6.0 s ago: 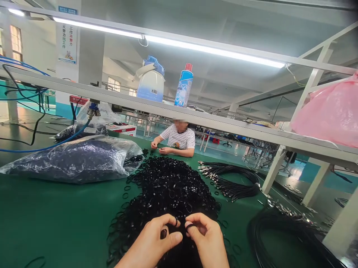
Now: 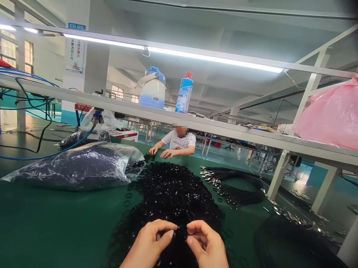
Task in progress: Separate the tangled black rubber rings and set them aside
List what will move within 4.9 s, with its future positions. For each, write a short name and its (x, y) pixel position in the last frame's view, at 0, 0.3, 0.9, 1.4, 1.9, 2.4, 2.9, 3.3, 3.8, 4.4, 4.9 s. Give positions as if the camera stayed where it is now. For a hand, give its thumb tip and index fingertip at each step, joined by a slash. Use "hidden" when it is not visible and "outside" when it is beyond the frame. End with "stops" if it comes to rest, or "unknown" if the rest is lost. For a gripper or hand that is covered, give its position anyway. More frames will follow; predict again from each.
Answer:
small bunch of tangled black rubber rings: (178, 232) (179, 237) (175, 237) (174, 238) (168, 241) (164, 242) (175, 239) (174, 233) (163, 227) (171, 240) (177, 239)
left hand: (179, 228)/(179, 234) (181, 239)/(180, 245) (177, 239)/(176, 243) (176, 236)/(179, 240) (176, 230)/(176, 238) (170, 212)/(174, 225) (177, 227)/(176, 239) (174, 231)/(178, 223) (169, 222)/(172, 226) (179, 225)/(178, 237) (179, 232)/(177, 242)
right hand: (190, 238)/(187, 229) (186, 241)/(183, 232) (179, 242)/(177, 242) (190, 235)/(188, 237) (191, 241)/(188, 247) (184, 241)/(178, 238) (184, 241)/(182, 247) (187, 232)/(187, 235) (191, 232)/(190, 236) (193, 236)/(187, 231) (183, 246)/(184, 230)

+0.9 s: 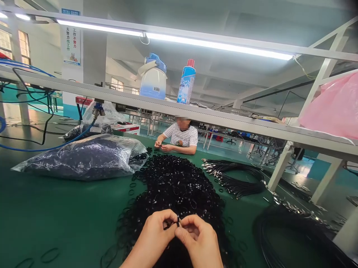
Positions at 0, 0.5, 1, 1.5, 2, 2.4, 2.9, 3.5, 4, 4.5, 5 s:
small bunch of tangled black rubber rings: (177, 223) (176, 224) (170, 226) (166, 227) (177, 225) (176, 220) (166, 214) (173, 226) (179, 225) (181, 224) (179, 229)
left hand: (179, 224)/(178, 228) (178, 222)/(181, 225) (178, 216)/(178, 224) (172, 200)/(176, 212) (179, 214)/(178, 225) (176, 218)/(180, 211) (171, 210)/(174, 213) (181, 212)/(180, 223) (181, 219)/(179, 227) (181, 222)/(182, 225) (180, 226)/(182, 236)
right hand: (181, 227)/(179, 228) (191, 221)/(189, 223) (192, 226)/(190, 232) (186, 226)/(180, 223) (186, 226)/(184, 232) (188, 219)/(188, 222) (192, 219)/(191, 222) (194, 222)/(189, 217) (185, 231)/(186, 217) (184, 233)/(188, 218) (184, 228)/(187, 221)

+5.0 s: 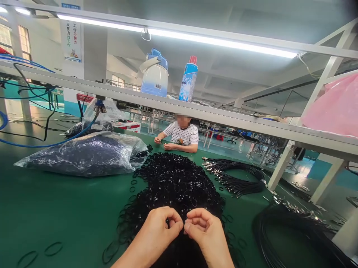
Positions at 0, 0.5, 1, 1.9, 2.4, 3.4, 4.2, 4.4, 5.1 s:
small bunch of tangled black rubber rings: (180, 226) (180, 223) (180, 226) (168, 213) (169, 228) (167, 224) (171, 222) (170, 223) (179, 218)
left hand: (180, 223)/(183, 232) (181, 225)/(182, 233) (176, 226)/(180, 235) (171, 213)/(171, 220) (175, 205)/(175, 219) (169, 200)/(175, 205) (181, 202)/(184, 214) (177, 199)/(184, 211) (181, 214)/(183, 207)
right hand: (185, 225)/(188, 218) (186, 222)/(183, 216) (186, 225)/(182, 226) (207, 216)/(204, 218) (171, 234)/(169, 234) (177, 229)/(171, 229) (196, 217)/(195, 219) (198, 217)/(198, 220) (187, 220)/(183, 219)

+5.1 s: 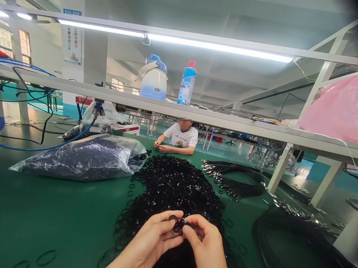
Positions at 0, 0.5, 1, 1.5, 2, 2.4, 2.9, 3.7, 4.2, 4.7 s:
small bunch of tangled black rubber rings: (178, 224) (169, 220) (177, 221) (176, 222) (181, 223) (180, 230) (175, 223) (172, 220) (172, 221) (176, 222)
black rubber ring: hidden (193, 223) (192, 228) (192, 225) (191, 232) (188, 232) (206, 219) (210, 217) (196, 219) hidden
left hand: (179, 220)/(182, 212) (182, 217)/(180, 224) (184, 222)/(181, 214) (180, 213)/(179, 220) (182, 220)/(181, 226) (182, 230)/(186, 233) (182, 220)/(179, 231) (179, 218)/(175, 229) (183, 217)/(178, 226) (183, 218)/(182, 219)
right hand: (185, 226)/(182, 225) (189, 223)/(188, 223) (187, 224)/(183, 218) (190, 222)/(188, 220) (185, 225)/(184, 221) (188, 226)/(186, 221) (204, 217)/(200, 212) (208, 213)/(206, 216) (196, 221)/(194, 227) (200, 229)/(182, 221)

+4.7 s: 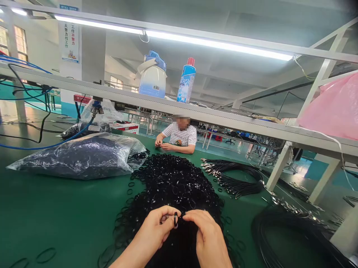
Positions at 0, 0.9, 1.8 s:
small bunch of tangled black rubber rings: (175, 220) (179, 225) (170, 229)
left hand: (182, 215)/(181, 216) (181, 224)/(182, 231) (174, 203)/(180, 205)
right hand: (199, 226)/(182, 218) (184, 223)/(182, 231) (179, 233)/(173, 236)

